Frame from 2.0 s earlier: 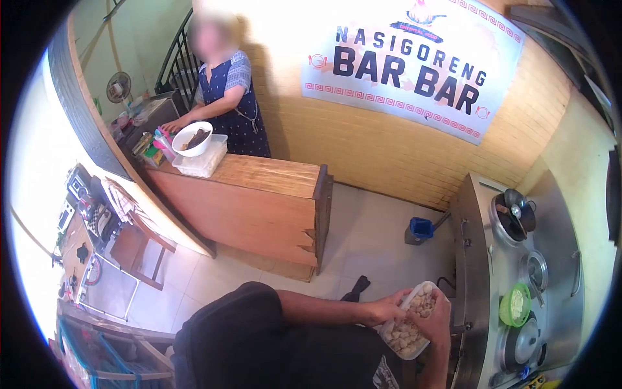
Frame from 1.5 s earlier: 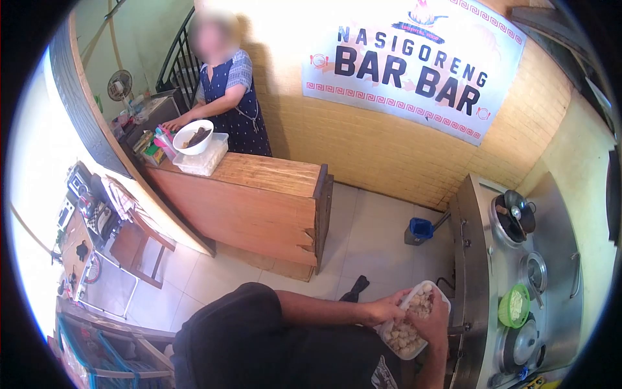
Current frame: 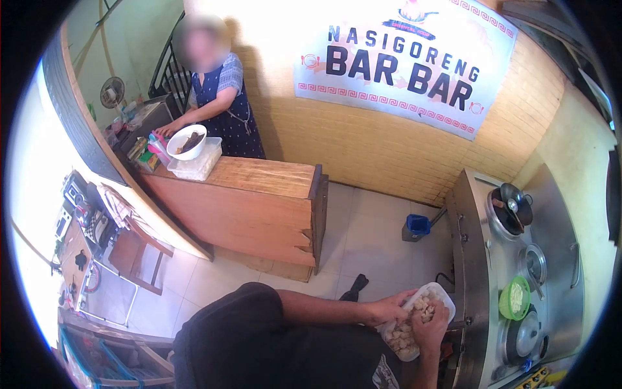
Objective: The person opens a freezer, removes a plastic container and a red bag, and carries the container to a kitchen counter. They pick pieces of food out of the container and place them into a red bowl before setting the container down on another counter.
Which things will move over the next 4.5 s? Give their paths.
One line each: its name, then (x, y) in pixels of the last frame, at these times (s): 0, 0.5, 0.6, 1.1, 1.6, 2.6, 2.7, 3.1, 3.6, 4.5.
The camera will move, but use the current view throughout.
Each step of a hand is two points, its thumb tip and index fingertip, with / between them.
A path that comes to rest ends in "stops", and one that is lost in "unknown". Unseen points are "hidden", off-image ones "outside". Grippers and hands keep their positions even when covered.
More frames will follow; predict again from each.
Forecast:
clear plastic food container: (415, 321) (415, 320) (415, 320) (415, 319) (422, 337) outside outside (438, 354) (442, 372) outside
handful of pale food chunks: (426, 312) (424, 313) (424, 313) (418, 316) (423, 336) outside outside outside stops
left hand: (400, 321)/(420, 293) (399, 321)/(419, 292) (399, 320)/(419, 290) (401, 318)/(418, 292) (405, 328)/(428, 316) outside (434, 384)/(451, 383) (428, 345)/(446, 341) (437, 360)/(454, 355) (431, 379)/(452, 383)
right hand: (419, 314)/(429, 306) (419, 315)/(426, 309) (419, 314)/(425, 309) (414, 315)/(420, 310) (415, 331)/(425, 330) outside unknown

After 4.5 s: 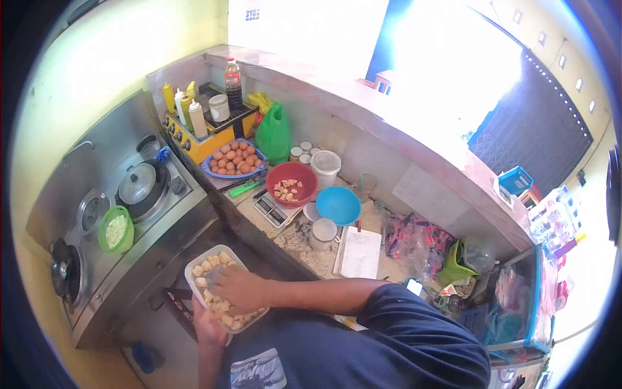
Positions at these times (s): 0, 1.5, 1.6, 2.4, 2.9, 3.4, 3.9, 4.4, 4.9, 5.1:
clear plastic food container: (225, 288) (239, 259) (230, 266) (203, 311) (221, 294) (222, 295) (219, 296) (212, 361) outside outside
handful of pale food chunks: hidden hidden hidden hidden hidden (224, 317) (224, 319) (231, 368) outside outside
left hand: (216, 312)/(203, 279) (228, 280)/(220, 251) (220, 291)/(211, 262) (206, 338)/(187, 315) (219, 323)/(201, 293) (219, 324)/(201, 295) (222, 324)/(195, 299) (230, 373)/(205, 371) outside outside
right hand: (229, 310)/(213, 289) (248, 182)/(246, 179) (279, 160)/(272, 164) (247, 184)/(245, 177) (232, 320)/(208, 303) (226, 324)/(217, 312) (224, 328)/(214, 315) (237, 376)/(224, 371) outside outside

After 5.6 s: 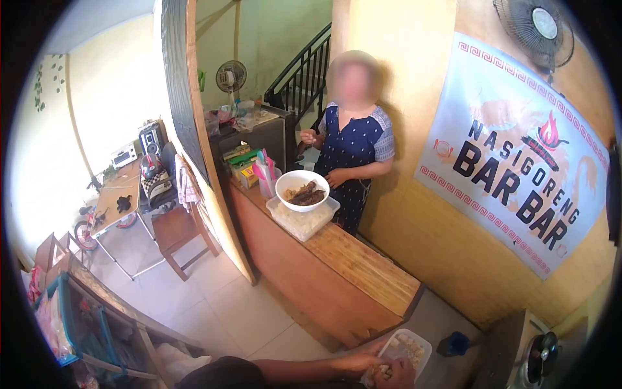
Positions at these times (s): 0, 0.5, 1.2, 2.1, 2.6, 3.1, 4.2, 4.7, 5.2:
clear plastic food container: (399, 358) (400, 356) (400, 359) (400, 364) (399, 368) outside hidden outside outside
handful of pale food chunks: (385, 370) (386, 368) (386, 371) (383, 375) (380, 377) outside hidden hidden hidden
left hand: (389, 362)/(398, 343) (389, 359)/(397, 340) (385, 363)/(396, 341) (383, 366)/(398, 346) (382, 368)/(397, 349) outside/(411, 371) unknown
right hand: (382, 368)/(388, 364) (380, 367)/(387, 361) (377, 369)/(386, 364) (374, 373)/(385, 363) (369, 375)/(381, 367) outside/(401, 388) unknown

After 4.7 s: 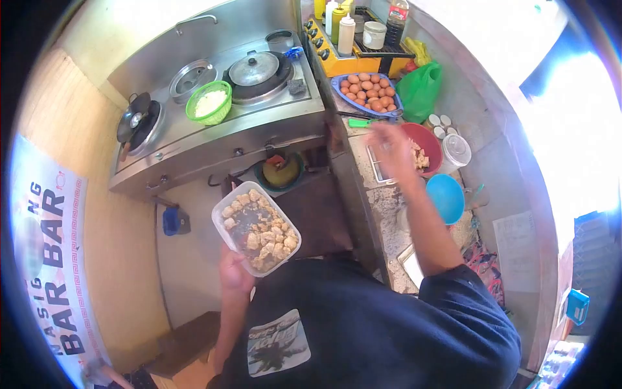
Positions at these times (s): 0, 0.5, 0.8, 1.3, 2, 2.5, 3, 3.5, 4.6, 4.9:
clear plastic food container: (257, 229) (230, 264) (216, 270) (236, 237) (257, 215) (255, 228) (255, 240) (262, 238) (297, 209) (309, 195)
left hand: (239, 255)/(235, 226) (224, 293)/(211, 264) (217, 301)/(205, 268) (228, 264)/(220, 233) (242, 243)/(240, 214) (240, 254)/(238, 227) (240, 270)/(240, 237) (245, 266)/(245, 235) (276, 231)/(276, 201) (287, 221)/(284, 185)
right hand: (366, 138)/(372, 130) (238, 306)/(233, 296) (229, 306)/(229, 296) (230, 259)/(229, 246) (417, 137)/(419, 135) (309, 184)/(307, 178) (255, 281)/(258, 272) (261, 273)/(262, 264) (291, 214)/(290, 202) (375, 129)/(378, 127)

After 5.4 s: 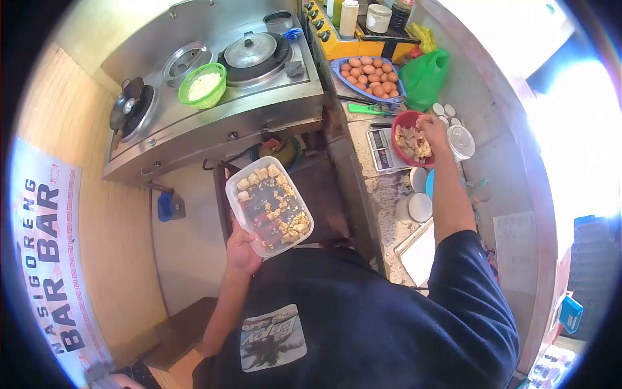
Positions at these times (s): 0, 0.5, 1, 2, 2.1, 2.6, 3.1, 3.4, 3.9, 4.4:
clear plastic food container: (269, 206) (272, 210) (272, 211) (261, 218) (261, 217) (267, 218) (259, 222) stops
left hand: (250, 238)/(246, 202) (252, 239)/(249, 206) (256, 239)/(256, 205) (248, 248)/(242, 216) (248, 248)/(241, 216) (251, 246)/(248, 212) (245, 253)/(239, 218) stops
right hand: (418, 120)/(419, 119) (424, 105)/(420, 101) (271, 234)/(266, 225) (409, 123)/(412, 124) (421, 115)/(422, 116) (272, 216)/(262, 203) (409, 132)/(410, 124) (408, 139)/(409, 133) (410, 139)/(410, 137) (406, 138)/(407, 129)

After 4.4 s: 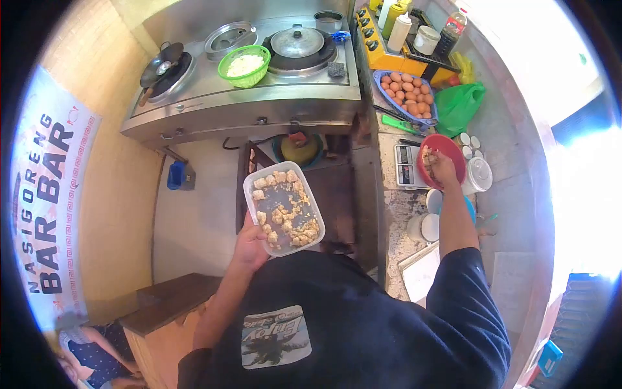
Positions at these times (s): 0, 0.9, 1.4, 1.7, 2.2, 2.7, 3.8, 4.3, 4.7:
clear plastic food container: (284, 208) (282, 209) (269, 215) (273, 213) (283, 211) (293, 198) (327, 188) (314, 201) (317, 207)
left hand: (263, 235)/(263, 199) (266, 239)/(264, 200) (255, 243)/(251, 207) (255, 242)/(254, 204) (261, 239)/(263, 198) (243, 221)/(227, 202) (272, 216)/(255, 190) (300, 232)/(292, 203) (303, 241)/(294, 205)
right hand: (431, 160)/(433, 152) (360, 169)/(366, 151) (298, 218)/(302, 186) (300, 227)/(303, 204) (310, 225)/(312, 206) (318, 209)/(322, 195) (347, 203)/(352, 192) (341, 206)/(347, 181) (310, 219)/(304, 202)

